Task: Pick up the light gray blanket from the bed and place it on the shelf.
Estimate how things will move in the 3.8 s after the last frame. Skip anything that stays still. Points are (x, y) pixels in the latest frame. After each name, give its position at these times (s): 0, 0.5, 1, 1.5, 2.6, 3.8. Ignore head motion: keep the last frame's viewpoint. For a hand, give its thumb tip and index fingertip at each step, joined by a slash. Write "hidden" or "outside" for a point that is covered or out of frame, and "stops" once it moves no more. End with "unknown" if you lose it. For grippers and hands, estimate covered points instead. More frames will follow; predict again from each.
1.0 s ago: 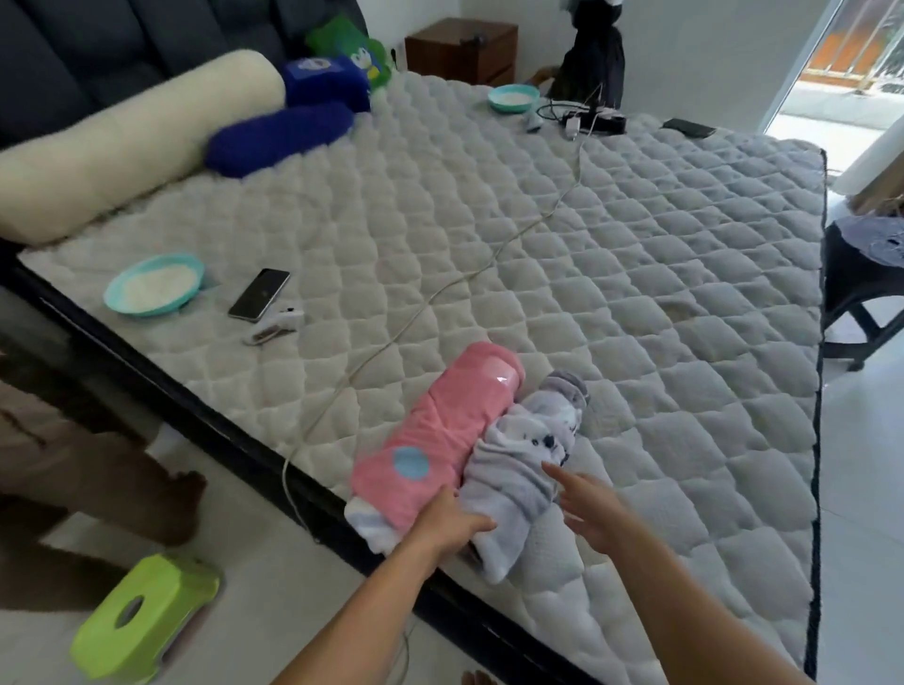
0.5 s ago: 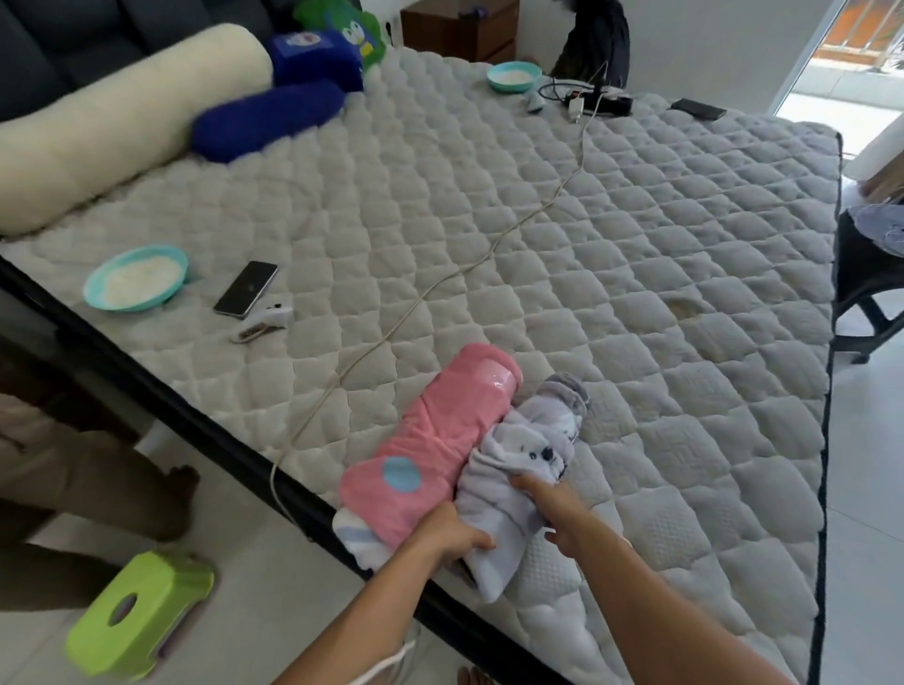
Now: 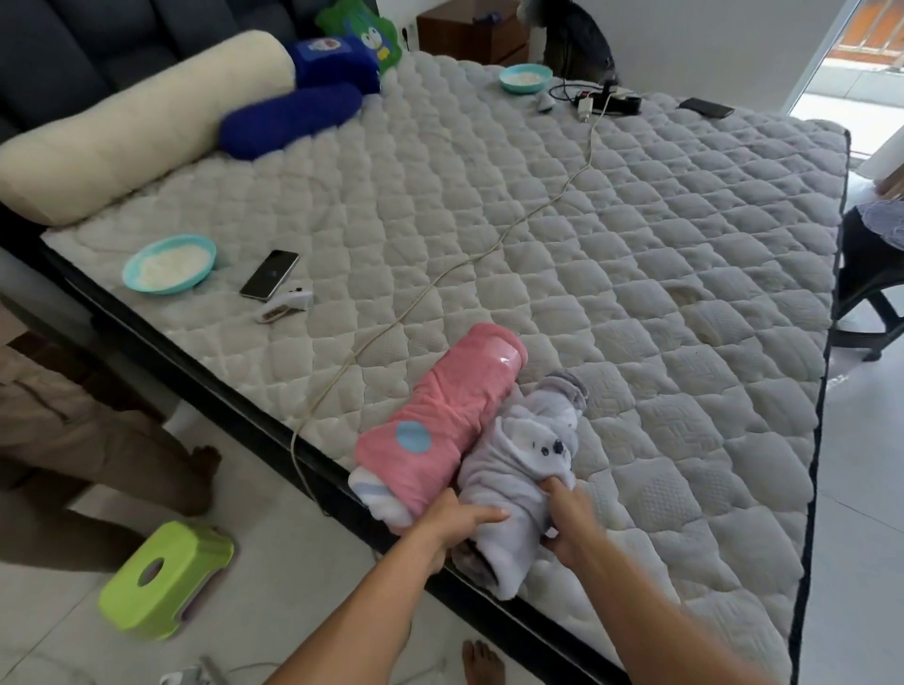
light gray rolled blanket: (520, 477) (389, 532) outside hidden hidden hidden
left hand: (513, 512)/(479, 496) (362, 626)/(337, 610) outside unknown
right hand: (540, 484)/(537, 483) (421, 544)/(415, 526) outside unknown

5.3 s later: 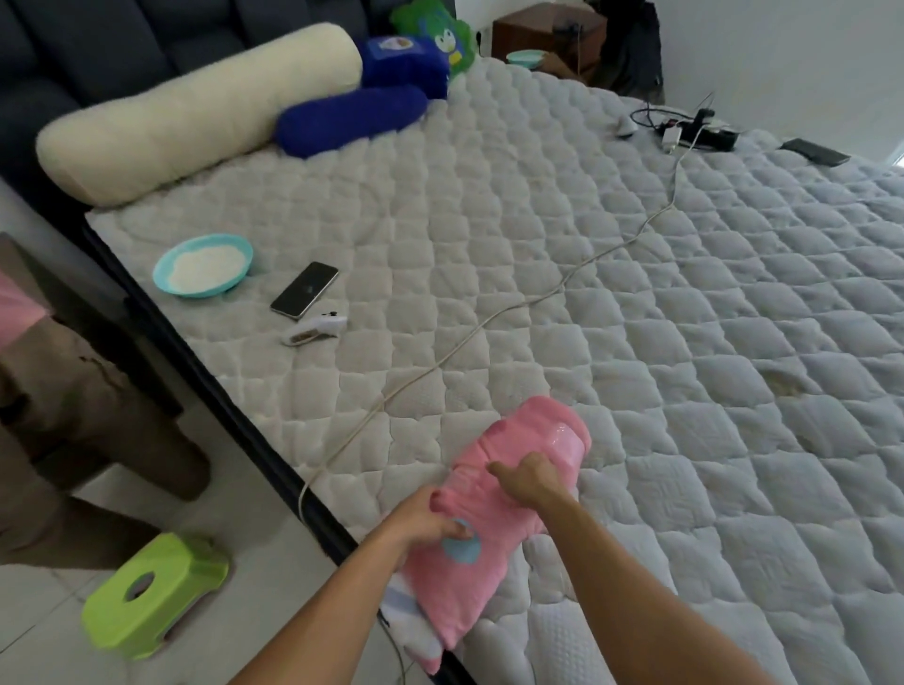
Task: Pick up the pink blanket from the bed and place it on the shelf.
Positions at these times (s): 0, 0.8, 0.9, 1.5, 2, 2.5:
pink rolled blanket with dots: (487, 520) (475, 542) (430, 563) hidden hidden hidden
left hand: (471, 530)/(452, 496) (435, 597)/(428, 563) (390, 626)/(387, 588) unknown
right hand: (489, 456)/(526, 469) (498, 492)/(526, 460) (460, 505)/(486, 461) unknown

